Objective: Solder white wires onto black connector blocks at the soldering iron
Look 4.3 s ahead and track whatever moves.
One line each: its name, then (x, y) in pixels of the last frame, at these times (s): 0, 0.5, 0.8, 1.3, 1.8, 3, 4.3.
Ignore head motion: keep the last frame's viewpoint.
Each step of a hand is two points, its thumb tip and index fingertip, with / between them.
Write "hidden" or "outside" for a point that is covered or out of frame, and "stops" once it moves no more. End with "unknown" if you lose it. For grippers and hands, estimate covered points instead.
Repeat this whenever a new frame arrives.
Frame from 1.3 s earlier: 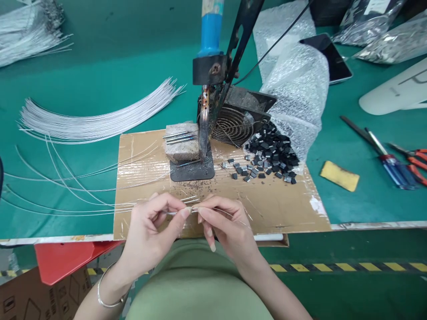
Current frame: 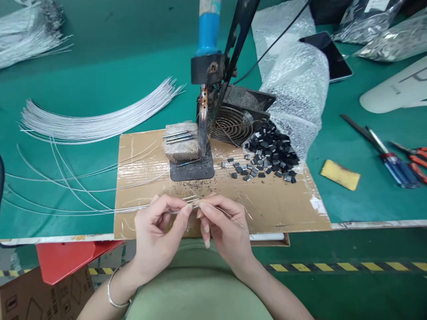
right hand: (202, 205)/(199, 212) (200, 207)/(195, 205) (197, 207)/(195, 208) (200, 210)/(198, 213) (200, 212)/(198, 215) (201, 208)/(198, 212) (203, 205)/(200, 210)

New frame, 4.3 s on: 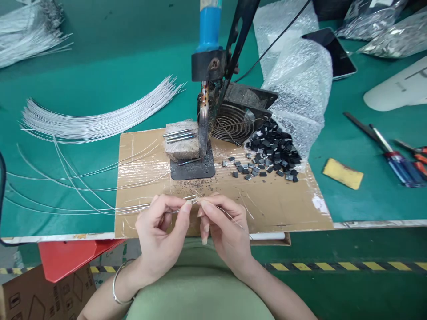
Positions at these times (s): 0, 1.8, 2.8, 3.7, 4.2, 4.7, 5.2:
thin white wires: (102, 211) hidden (99, 211) (109, 179) (112, 179) (114, 178) (117, 176)
length of silver solder wire: (225, 212) (298, 197) (268, 199) (271, 199) (252, 197) (247, 196) (244, 186)
small black connector block: (236, 174) (236, 174) (240, 174) (233, 175) (216, 176) (213, 175) (216, 171)
right hand: (204, 204)/(201, 209) (322, 186)/(279, 183) (242, 177)/(238, 174) (235, 174)/(235, 176) (218, 180)/(217, 179) (215, 179)/(214, 178) (219, 176)/(217, 175)

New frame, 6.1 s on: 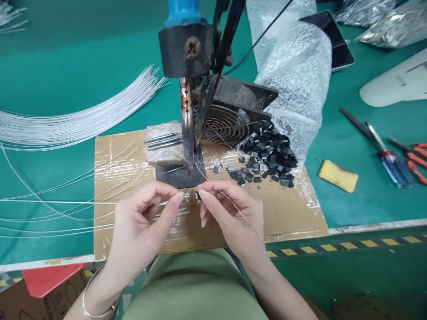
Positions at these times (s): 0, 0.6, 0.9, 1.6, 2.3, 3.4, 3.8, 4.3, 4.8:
thin white wires: (83, 203) (85, 201) (84, 201) (85, 200) (84, 196) (86, 191) (85, 187) stops
length of silver solder wire: (228, 198) (224, 199) (223, 200) (225, 203) (233, 218) (232, 212) (231, 207) stops
small black connector block: (197, 196) (192, 198) (192, 199) (194, 199) (192, 189) (192, 180) (191, 176) stops
left hand: (181, 198)/(180, 202) (187, 201)/(188, 208) (186, 200)/(186, 209) (187, 200)/(185, 209) (186, 190)/(182, 199) (186, 182)/(183, 189) (184, 179)/(183, 183) stops
right hand: (199, 193)/(197, 192) (195, 195)/(192, 196) (195, 196)/(192, 196) (202, 193)/(193, 193) (217, 197)/(212, 193) (208, 192)/(215, 204) (206, 188)/(215, 200) stops

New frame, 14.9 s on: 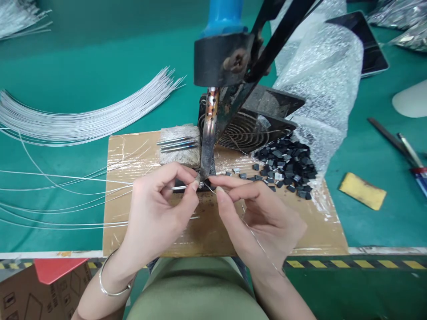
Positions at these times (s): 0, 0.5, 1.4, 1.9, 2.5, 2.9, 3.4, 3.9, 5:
thin white wires: (93, 179) (92, 179) (92, 178) (91, 179) (90, 179) (86, 186) (72, 207) (82, 254) (86, 239)
length of silver solder wire: (243, 220) (243, 222) (243, 222) (243, 223) (243, 224) (258, 225) (245, 228) (247, 245) (240, 257)
small black connector block: (207, 183) (207, 183) (207, 183) (207, 184) (207, 184) (203, 191) (215, 208) (217, 230) (208, 231)
left hand: (196, 185)/(198, 192) (196, 184)/(198, 191) (195, 185)/(198, 192) (196, 185)/(200, 192) (196, 186)/(199, 193) (192, 193)/(194, 200) unknown
right hand: (217, 196)/(219, 204) (217, 196)/(219, 205) (216, 196)/(218, 205) (215, 197)/(218, 204) (216, 197)/(218, 204) (231, 189)/(222, 192) (218, 206)/(218, 220) (219, 227)/(222, 239) (212, 232)/(214, 239)

